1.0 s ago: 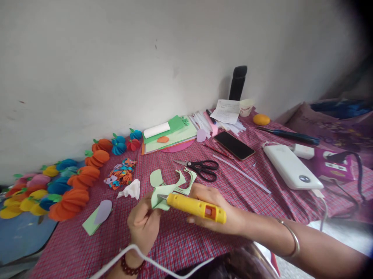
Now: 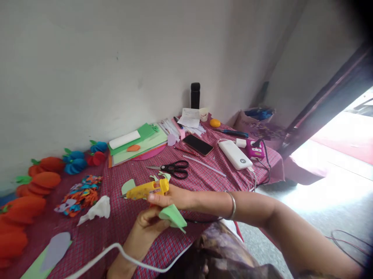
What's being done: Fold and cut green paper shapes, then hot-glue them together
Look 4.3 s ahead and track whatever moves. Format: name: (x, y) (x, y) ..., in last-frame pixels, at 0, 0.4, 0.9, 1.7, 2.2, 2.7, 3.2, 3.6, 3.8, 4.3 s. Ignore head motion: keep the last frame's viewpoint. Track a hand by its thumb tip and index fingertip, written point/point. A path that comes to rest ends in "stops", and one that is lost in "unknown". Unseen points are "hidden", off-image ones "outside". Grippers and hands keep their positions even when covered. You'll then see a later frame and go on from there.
yellow hot glue gun: (149, 190) (143, 193) (146, 210) (151, 198) (151, 212) (148, 205) (143, 197) (140, 193) (145, 195) (163, 158)
folded light green paper stack: (173, 216) (173, 212) (179, 223) (172, 231) (179, 236) (178, 230) (174, 218) (166, 213) (172, 219) (158, 208)
long translucent glue stick: (205, 165) (205, 165) (207, 165) (194, 185) (195, 194) (200, 185) (195, 175) (188, 168) (199, 177) (209, 156)
left hand: (170, 220)/(171, 219) (169, 217)/(170, 216) (171, 226)/(176, 224) (170, 229)/(170, 233) (174, 236)/(177, 238) (174, 233)/(177, 234) (170, 224)/(172, 225) (164, 218)/(164, 214) (168, 225)/(169, 221) (157, 212)/(158, 209)
right hand: (147, 199)/(140, 203) (152, 209)/(152, 206) (198, 161)/(198, 162) (197, 187)/(187, 186) (199, 195)/(194, 199) (193, 190)/(185, 190) (179, 180)/(174, 178) (173, 197)/(168, 200) (158, 206)/(153, 206) (164, 172)/(159, 170)

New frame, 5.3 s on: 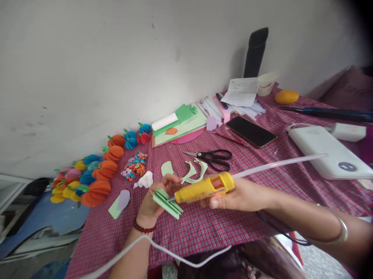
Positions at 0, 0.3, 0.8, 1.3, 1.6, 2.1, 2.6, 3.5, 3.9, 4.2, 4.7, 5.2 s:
yellow hot glue gun: (204, 188) (204, 190) (206, 203) (211, 206) (211, 205) (210, 208) (215, 208) (212, 208) (211, 201) (213, 205) (208, 204) (222, 200)
folded light green paper stack: (167, 203) (164, 190) (168, 191) (165, 194) (161, 199) (168, 197) (160, 198) (166, 200) (153, 203) (159, 202) (162, 207) (159, 203)
long translucent glue stick: (279, 164) (303, 181) (306, 228) (307, 234) (310, 232) (315, 233) (315, 231) (318, 228) (314, 222) (313, 222) (311, 216) (311, 205)
left hand: (172, 197)/(172, 188) (166, 183)/(167, 181) (171, 192)/(172, 190) (168, 196)/(169, 193) (163, 199)/(162, 191) (172, 198)/(173, 195) (161, 200)/(163, 196) (170, 200)/(169, 200) (153, 204)/(156, 193) (161, 203)/(161, 202) (163, 204)/(165, 204) (162, 202)/(159, 202)
right hand: (211, 208)/(198, 202) (205, 210)/(209, 199) (204, 214)/(205, 204) (204, 207)/(211, 206) (203, 212)/(210, 203) (203, 219)/(209, 207) (207, 221)/(214, 209) (203, 218)/(214, 208) (203, 216)/(211, 200) (204, 222)/(212, 206) (203, 222)/(211, 206) (216, 220)/(218, 201)

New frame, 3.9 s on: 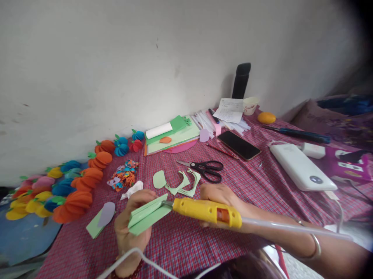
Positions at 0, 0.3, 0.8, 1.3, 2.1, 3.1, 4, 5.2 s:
yellow hot glue gun: (206, 212) (208, 215) (204, 215) (218, 210) (211, 214) (204, 212) (203, 211) (217, 168)
folded light green paper stack: (148, 215) (154, 214) (156, 219) (154, 214) (159, 213) (161, 212) (161, 210) (167, 191)
long translucent glue stick: (297, 229) (297, 229) (295, 223) (295, 212) (290, 213) (292, 218) (289, 215) (256, 215)
left hand: (148, 215)/(151, 203) (156, 214)/(157, 213) (158, 216)/(160, 216) (156, 213)/(154, 214) (158, 212)/(159, 215) (162, 209)/(161, 214) (163, 208)/(164, 210) (167, 195)/(166, 187)
right hand: (199, 228)/(206, 211) (200, 234)/(208, 217) (200, 234)/(207, 217) (214, 231)/(214, 211) (210, 238)/(213, 216) (199, 229)/(208, 214) (198, 230)/(209, 213) (221, 171)/(219, 167)

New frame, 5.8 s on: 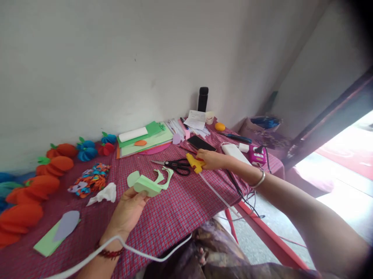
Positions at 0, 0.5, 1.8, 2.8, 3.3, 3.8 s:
folded light green paper stack: (147, 186) (149, 193) (150, 189) (151, 187) (162, 198) (163, 193)
long translucent glue stick: (219, 196) (202, 184) stops
left hand: (147, 191)/(145, 186) (150, 199)/(149, 192) (155, 196)/(153, 189) (153, 192)/(153, 184) (163, 202)/(166, 192) (162, 195)/(164, 198)
right hand: (200, 167)/(197, 163) (152, 215)/(151, 193) (154, 190)/(156, 191) (154, 195)/(163, 196) (163, 199)/(167, 199) (165, 194)/(168, 196)

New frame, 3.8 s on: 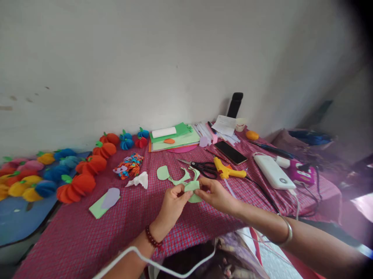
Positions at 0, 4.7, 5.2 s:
right hand: (195, 191)/(197, 194) (199, 131)/(199, 133) (187, 136)/(187, 135)

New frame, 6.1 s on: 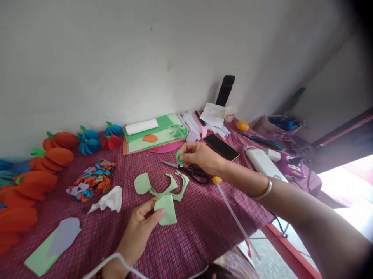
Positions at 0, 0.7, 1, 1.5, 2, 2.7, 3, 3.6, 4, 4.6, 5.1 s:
yellow hot glue gun: (217, 179) (217, 179) (217, 179) (217, 179) (216, 171) (216, 199) (215, 217) (209, 219) (208, 216) (208, 219) (208, 222)
folded light green paper stack: (166, 209) (172, 203) (170, 204) (167, 205) (166, 200) (167, 202) (168, 207) (170, 210) (170, 212) (172, 210) (171, 208)
long translucent glue stick: (238, 220) (238, 220) (238, 220) (238, 220) (236, 220) (272, 235) (293, 243) (290, 251) (289, 249) (290, 252) (290, 252)
small dark green paper stem: (180, 157) (173, 182) (170, 186) (179, 178) (182, 187) stops
left hand: (165, 209)/(170, 199) (176, 199)/(174, 195) (173, 199)/(172, 195) (171, 197)/(171, 193) (170, 195)/(168, 191) (170, 197)/(169, 192) (170, 200)/(168, 194) (172, 203)/(171, 196) (172, 205)/(171, 199) (176, 202)/(173, 198) (175, 201)/(172, 196)
right hand: (177, 158)/(181, 155) (174, 185)/(178, 179) (173, 188)/(176, 183) (181, 181)/(180, 178) (226, 175)/(217, 163) unknown

